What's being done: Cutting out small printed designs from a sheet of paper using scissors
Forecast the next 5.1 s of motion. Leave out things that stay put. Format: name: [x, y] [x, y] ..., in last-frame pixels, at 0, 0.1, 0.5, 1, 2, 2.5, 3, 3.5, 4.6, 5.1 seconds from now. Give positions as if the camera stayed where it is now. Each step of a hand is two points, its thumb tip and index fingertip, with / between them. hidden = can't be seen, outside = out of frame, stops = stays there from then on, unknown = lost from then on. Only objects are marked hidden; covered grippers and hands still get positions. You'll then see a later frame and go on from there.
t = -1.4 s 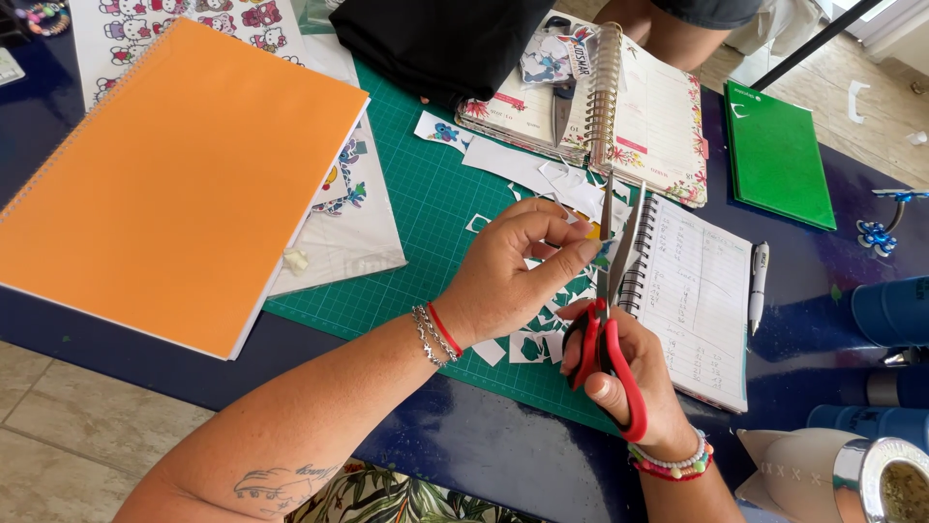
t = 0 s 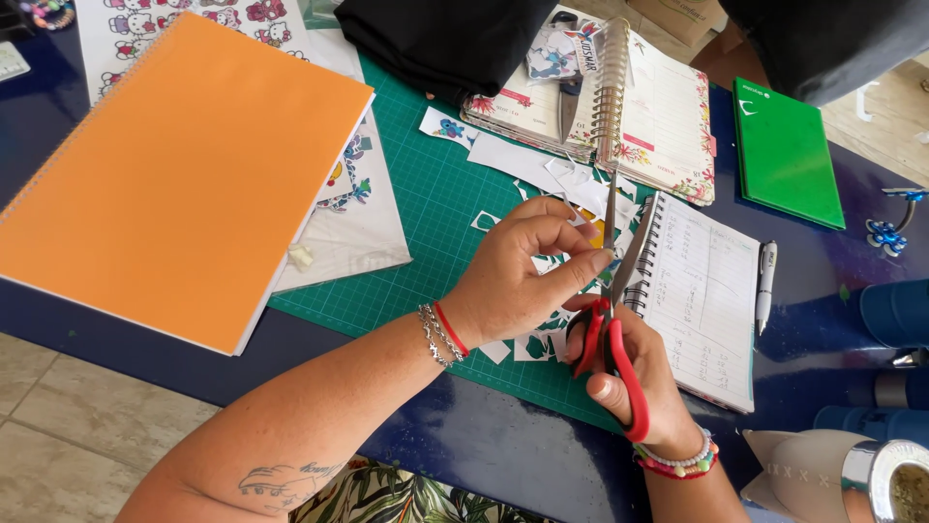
red-handled scissors: [608, 302] [609, 303] [612, 302] [616, 300] [624, 298] [626, 300] [623, 307] [631, 285] [827, 268] [823, 264]
small blue printed cutout: [608, 261] [609, 264] [611, 266] [614, 271] [621, 276] [618, 265] [613, 259] hidden hidden hidden
pile of white paper scraps: [537, 327] [537, 327] [537, 327] [537, 327] [537, 327] [537, 327] [537, 327] [537, 327] [537, 327] [609, 333]
left hand: [603, 261]/[592, 261] [603, 259]/[593, 262] [603, 261]/[595, 263] [605, 266]/[596, 268] [611, 276]/[605, 274] [604, 268]/[603, 269] [600, 259]/[598, 262] [469, 218]/[473, 239] [372, 175]/[408, 170] [594, 368]/[593, 275]
right hand: [598, 382]/[565, 309] [599, 382]/[566, 311] [601, 380]/[569, 316] [602, 377]/[574, 314] [607, 375]/[583, 316] [615, 378]/[581, 316] [614, 383]/[581, 324] [598, 342]/[589, 299] [785, 283]/[751, 261] [780, 282]/[750, 258]

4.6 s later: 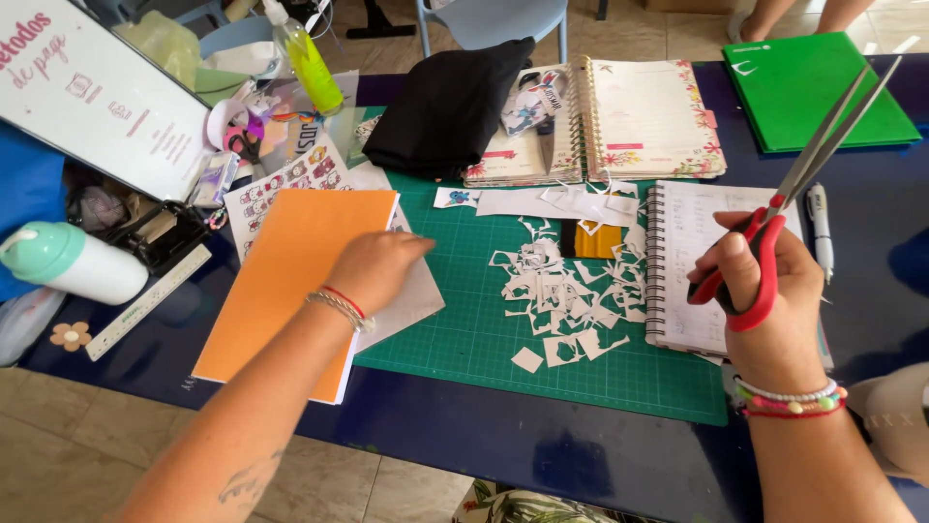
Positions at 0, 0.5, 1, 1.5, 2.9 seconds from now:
red-handled scissors: [777, 208] [775, 206] [771, 208] [757, 207] [618, 336]
pile of white paper scraps: [566, 295] [596, 322] [588, 339] stops
wide paper strip with blue characters: [552, 203] [552, 203] [552, 203] [564, 223] [583, 230]
narrow paper strip with blue characters: [464, 198] [464, 198] [464, 198] [511, 216] [476, 239]
left hand: [406, 256]/[433, 243] [617, 361]/[601, 279] [551, 255]/[553, 234] [524, 247]/[528, 220] [525, 306]/[547, 247]
right hand: [730, 235]/[718, 224] [729, 235]/[717, 221] [718, 234]/[713, 223] [704, 234]/[701, 226] [625, 389]/[604, 359]

